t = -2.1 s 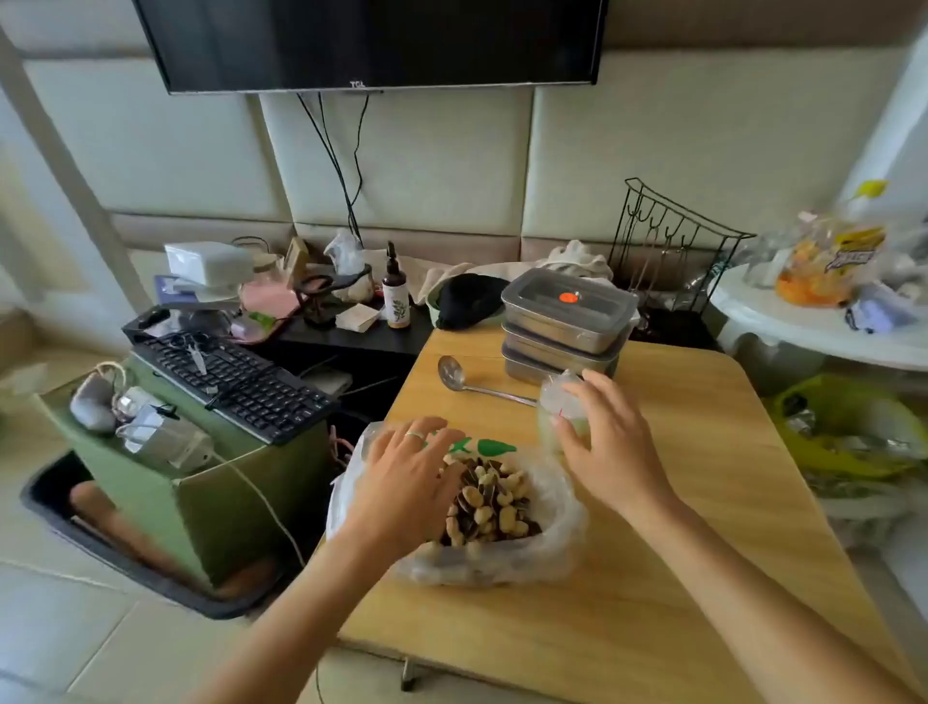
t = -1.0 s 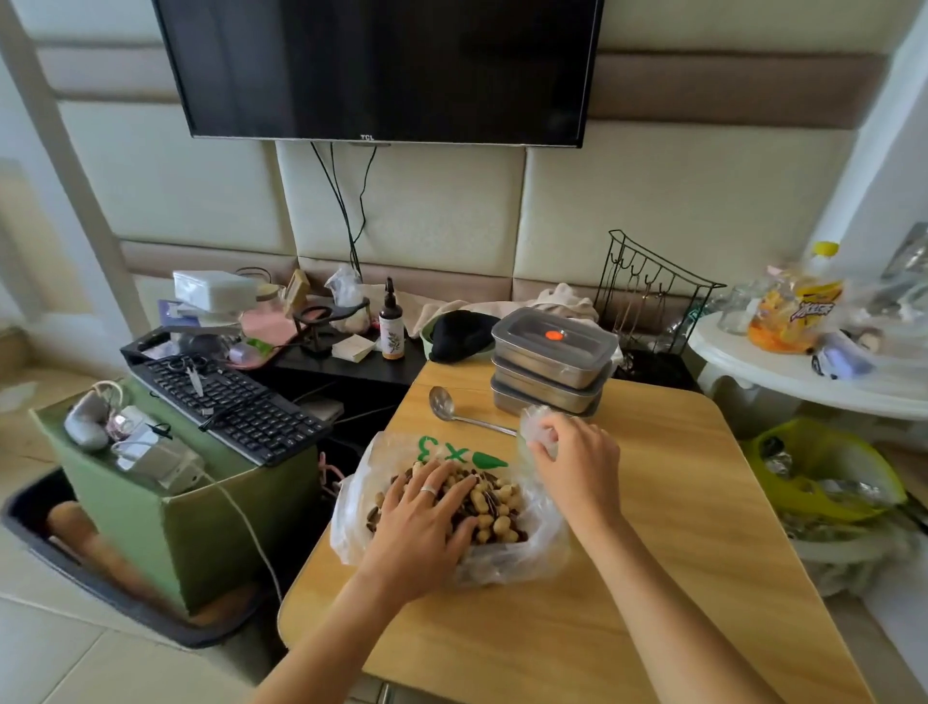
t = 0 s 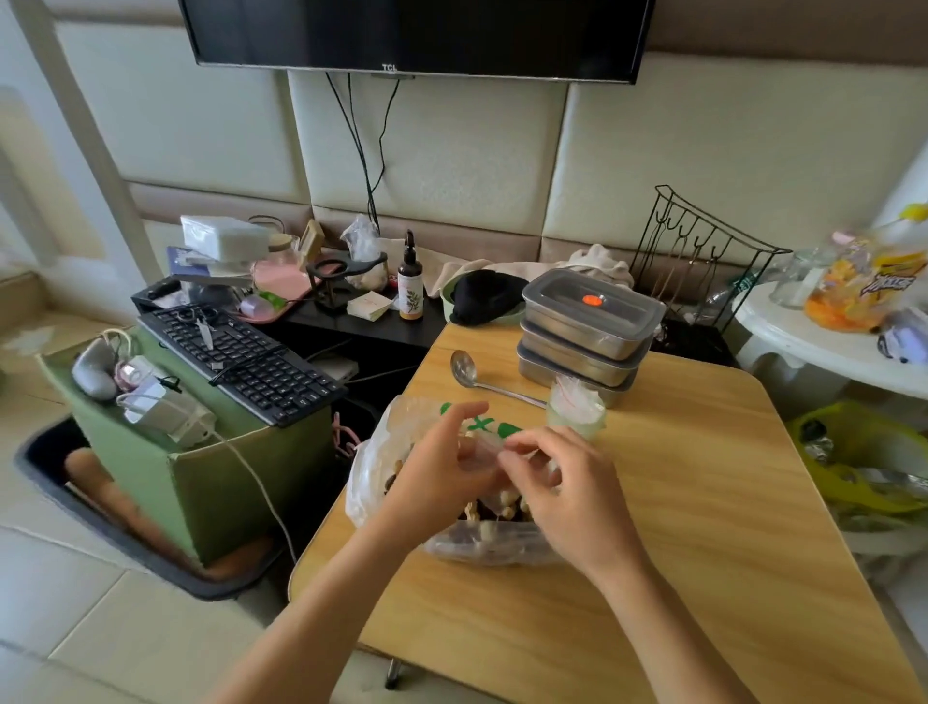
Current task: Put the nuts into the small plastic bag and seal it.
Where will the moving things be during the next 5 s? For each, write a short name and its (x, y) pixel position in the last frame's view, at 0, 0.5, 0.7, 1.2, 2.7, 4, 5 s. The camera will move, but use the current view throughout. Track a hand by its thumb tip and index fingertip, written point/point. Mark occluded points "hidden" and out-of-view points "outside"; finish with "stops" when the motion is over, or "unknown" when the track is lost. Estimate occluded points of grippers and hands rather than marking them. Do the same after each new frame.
left hand: (509, 474)/(493, 409) (445, 431)/(442, 402) (486, 451)/(492, 455) (491, 443)/(495, 445) (485, 448)/(491, 449) (515, 502)/(509, 427) (488, 468)/(478, 446)
right hand: (505, 455)/(506, 446) (516, 452)/(502, 468) (500, 444)/(499, 456) (492, 448)/(500, 447) (492, 452)/(486, 451) (512, 460)/(487, 462) (498, 428)/(484, 435)

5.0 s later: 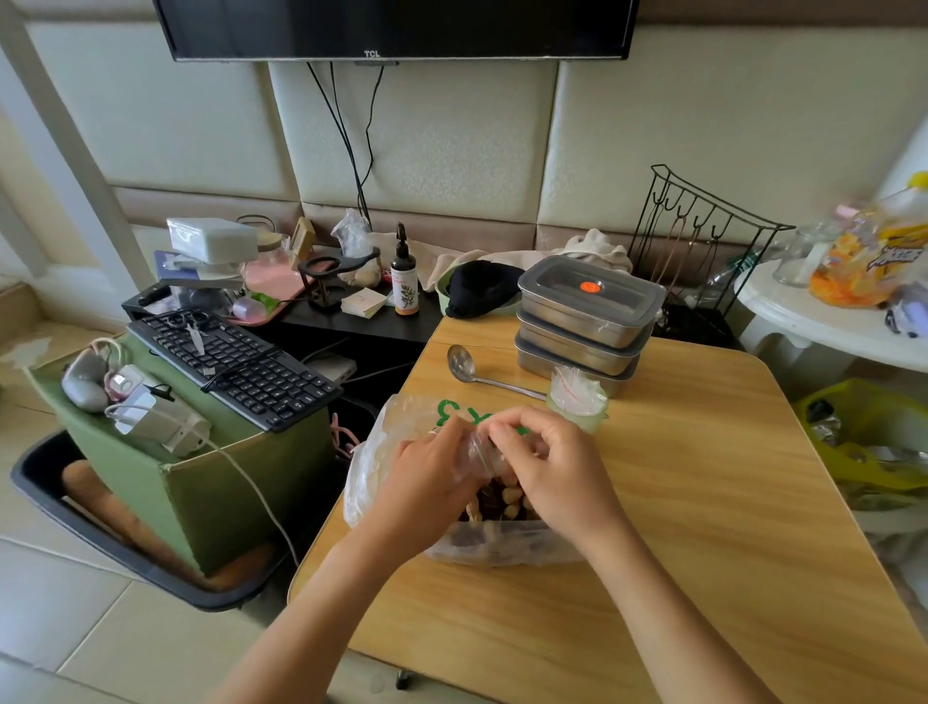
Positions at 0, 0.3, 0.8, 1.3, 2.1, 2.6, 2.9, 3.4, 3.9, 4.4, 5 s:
small clear zip bag: (481, 454) (469, 452) (452, 433) (435, 440) (444, 455) (446, 472) (441, 476) (448, 468) (418, 464) (453, 473) (486, 475)
metal ladle: (493, 382) (493, 382) (476, 373) (400, 224) (633, 427) (622, 421) (579, 407) (583, 422) (577, 424) (607, 433) (644, 428)
left hand: (489, 465)/(478, 442) (481, 463)/(475, 433) (464, 441)/(454, 410) (450, 450)/(436, 415) (443, 472)/(436, 427) (472, 473)/(449, 437) (472, 491)/(447, 448) (476, 488)/(452, 448) (442, 468)/(426, 441) (483, 477)/(456, 457) (513, 482)/(493, 444)
right hand: (497, 424)/(483, 431) (501, 361)/(495, 358) (496, 378)/(496, 371) (424, 231)/(423, 218) (577, 409)/(568, 447) (618, 412)/(622, 447) (581, 412)/(580, 418) (577, 416)/(565, 442) (571, 412)/(567, 449) (581, 439)/(557, 457) (650, 399)/(626, 436)

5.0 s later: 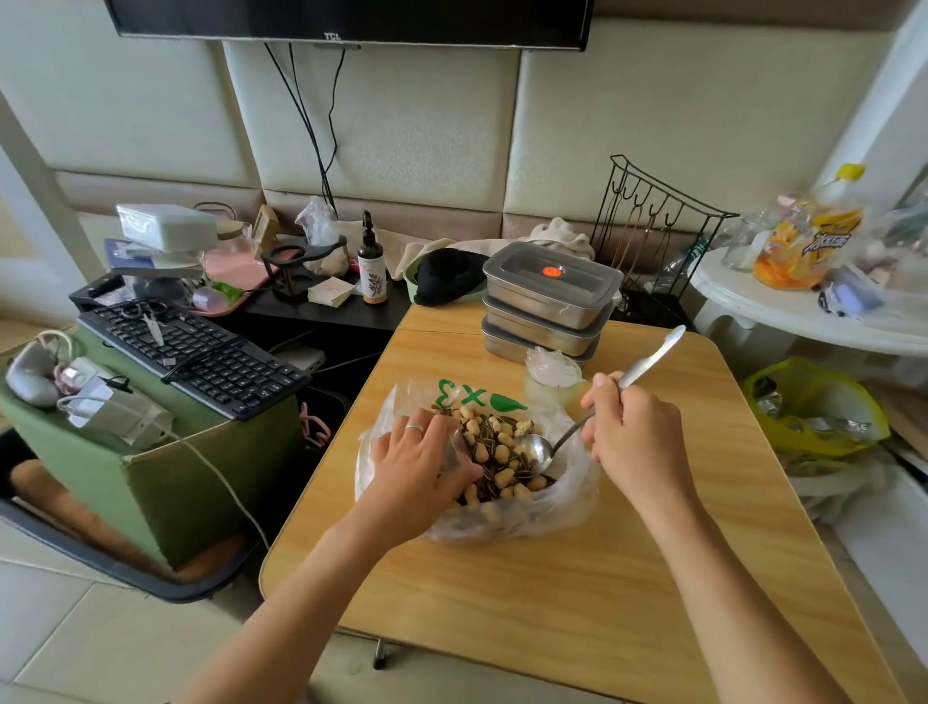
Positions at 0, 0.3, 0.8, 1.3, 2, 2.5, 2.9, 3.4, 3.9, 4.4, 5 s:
small clear zip bag: (454, 453) (454, 452) (456, 448) (465, 441) (467, 427) (467, 418) (478, 409) (473, 415) (472, 405) (461, 407) (457, 425)
metal ladle: (599, 401) (590, 405) (599, 418) (593, 391) (547, 357) (521, 344) (523, 348) (525, 349) (527, 352) (558, 343) (506, 381)
left hand: (479, 458)/(461, 423) (474, 459)/(457, 430) (478, 454)/(458, 429) (492, 450)/(463, 405) (494, 428)/(451, 405) (488, 418)/(457, 419) (497, 414)/(465, 409) (494, 408)/(464, 389) (489, 406)/(462, 379) (485, 408)/(464, 384) (478, 429)/(467, 417)
right hand: (605, 374)/(584, 410) (588, 381)/(569, 421) (613, 395)/(580, 426) (616, 357)/(586, 395) (546, 330)/(531, 372) (520, 307)/(523, 335) (528, 315)/(527, 328) (533, 326)/(532, 342) (538, 326)/(537, 342) (579, 318)/(565, 336) (497, 390)/(502, 392)

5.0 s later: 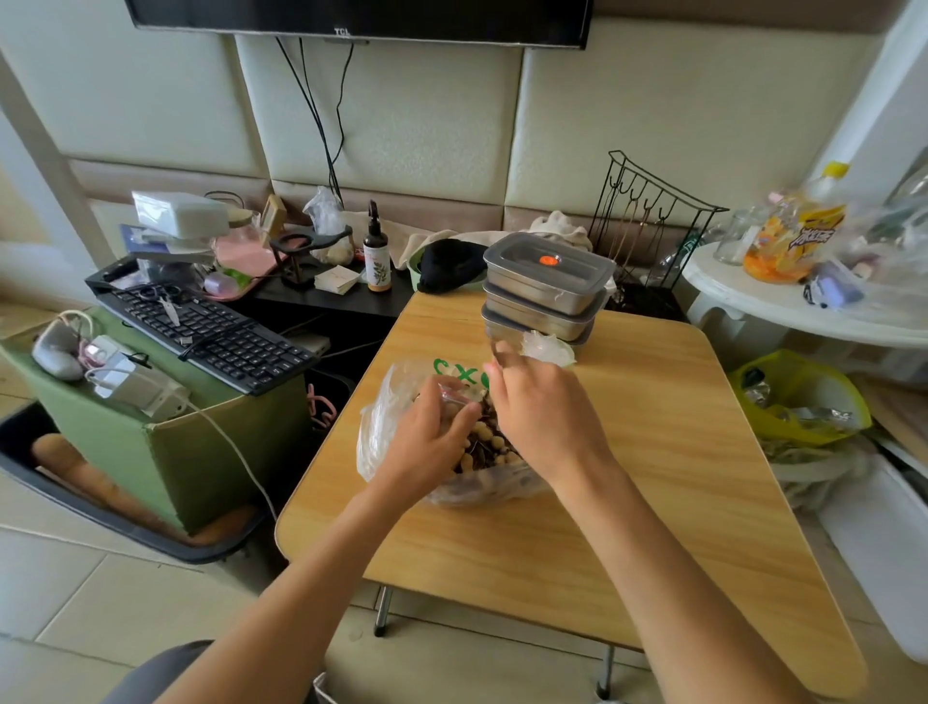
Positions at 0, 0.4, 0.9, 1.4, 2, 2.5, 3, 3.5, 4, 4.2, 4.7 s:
small clear zip bag: (457, 398) (456, 405) (466, 409) (475, 409) (467, 390) (466, 388) (468, 389) (462, 389) (447, 408) (456, 416) (479, 413)
metal ladle: (502, 356) (561, 381) (571, 371) (580, 341) (516, 322) (518, 317) (504, 315) (512, 316) (572, 425) (573, 437) (612, 422)
left hand: (476, 402)/(466, 390) (478, 404)/(464, 387) (487, 420)/(469, 390) (487, 420)/(466, 388) (495, 390)/(470, 379) (497, 383)/(460, 344) (494, 379)/(449, 333) (488, 383)/(443, 334) (476, 400)/(462, 401) (490, 419)/(469, 416) (502, 420)/(483, 408)
right hand: (494, 363)/(498, 366) (563, 353)/(554, 378) (582, 340)/(574, 368) (621, 303)/(600, 332) (545, 302)/(543, 319) (548, 302)/(546, 322) (536, 312)/(533, 325) (551, 311)/(543, 326) (604, 406)/(587, 423) (588, 417)/(579, 443) (506, 416)/(480, 399)

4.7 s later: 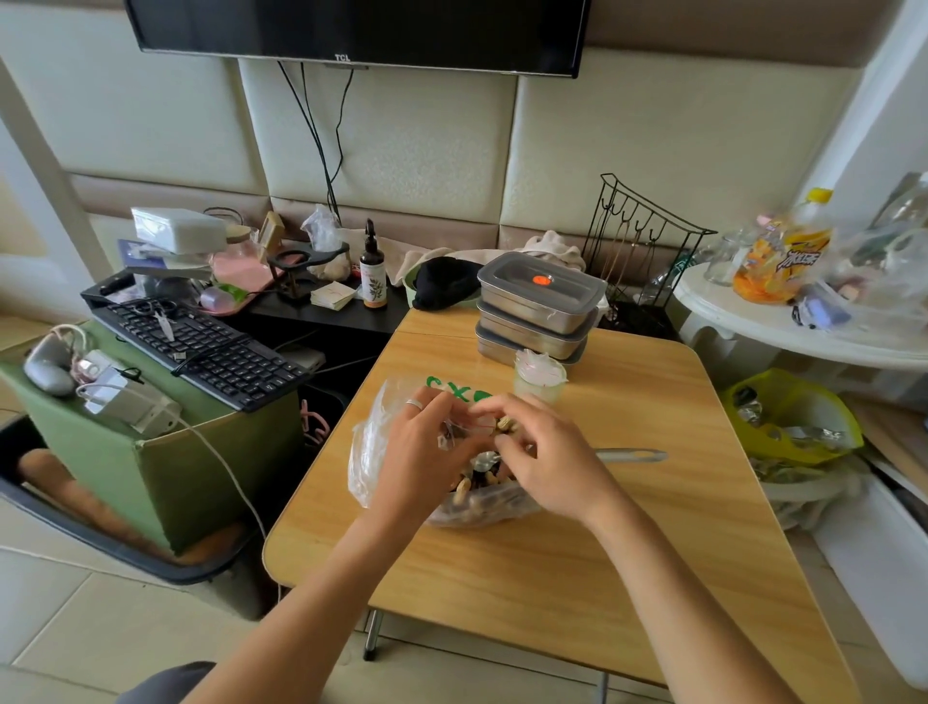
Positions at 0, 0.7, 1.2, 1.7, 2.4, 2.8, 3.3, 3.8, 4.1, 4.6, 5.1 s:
left hand: (493, 439)/(474, 428) (456, 431)/(454, 428) (462, 421)/(454, 398) (472, 415)/(483, 416) (464, 410)/(476, 418) (461, 410)/(476, 419) (467, 413)/(478, 422) (464, 409)/(477, 413) (465, 411)/(475, 414) (473, 417)/(481, 420) (474, 418)/(480, 424)
right hand: (497, 436)/(471, 418) (489, 428)/(492, 434) (484, 426)/(488, 428) (491, 420)/(487, 424) (486, 413)/(485, 423) (483, 411)/(480, 418) (489, 412)/(487, 420) (488, 409)/(483, 418) (489, 411)/(483, 419) (488, 412)/(489, 422) (483, 413)/(481, 423)

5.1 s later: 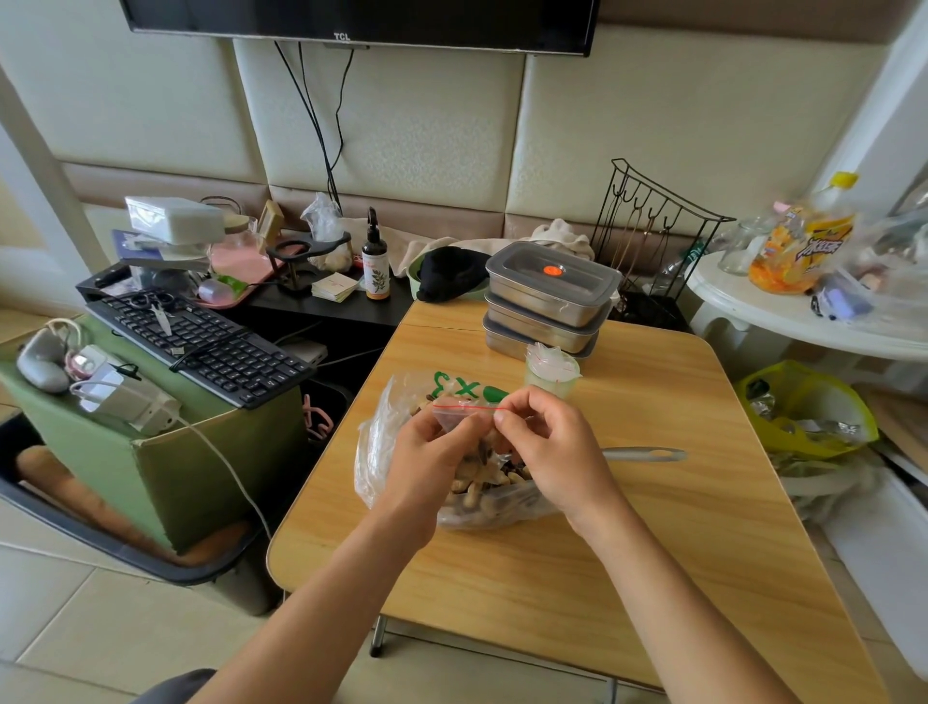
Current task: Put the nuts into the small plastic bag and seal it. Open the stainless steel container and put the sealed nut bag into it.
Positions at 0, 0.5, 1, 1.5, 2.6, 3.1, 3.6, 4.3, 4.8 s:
small clear zip bag: (473, 440) (474, 442) (480, 446) (482, 450) (488, 448) (492, 436) (479, 404) (482, 456) hidden
steel container with gray lid and orange valve: (552, 280) (552, 280) (552, 280) (552, 280) (552, 280) (552, 280) (554, 278) (586, 366) (630, 550)
left hand: (487, 417)/(493, 423) (484, 414)/(487, 424) (486, 418)/(488, 430) (487, 420)/(491, 433) (489, 412)/(497, 428) (483, 392)/(491, 407) (463, 359)/(470, 375) (472, 413)/(487, 416) (604, 620)/(543, 480)
right hand: (497, 412)/(495, 422) (504, 412)/(498, 421) (504, 412)/(501, 418) (500, 416)/(500, 426) (499, 414)/(503, 424) (508, 412)/(504, 422) (595, 280)/(602, 308) (657, 392)/(653, 399) (698, 562)/(686, 566)

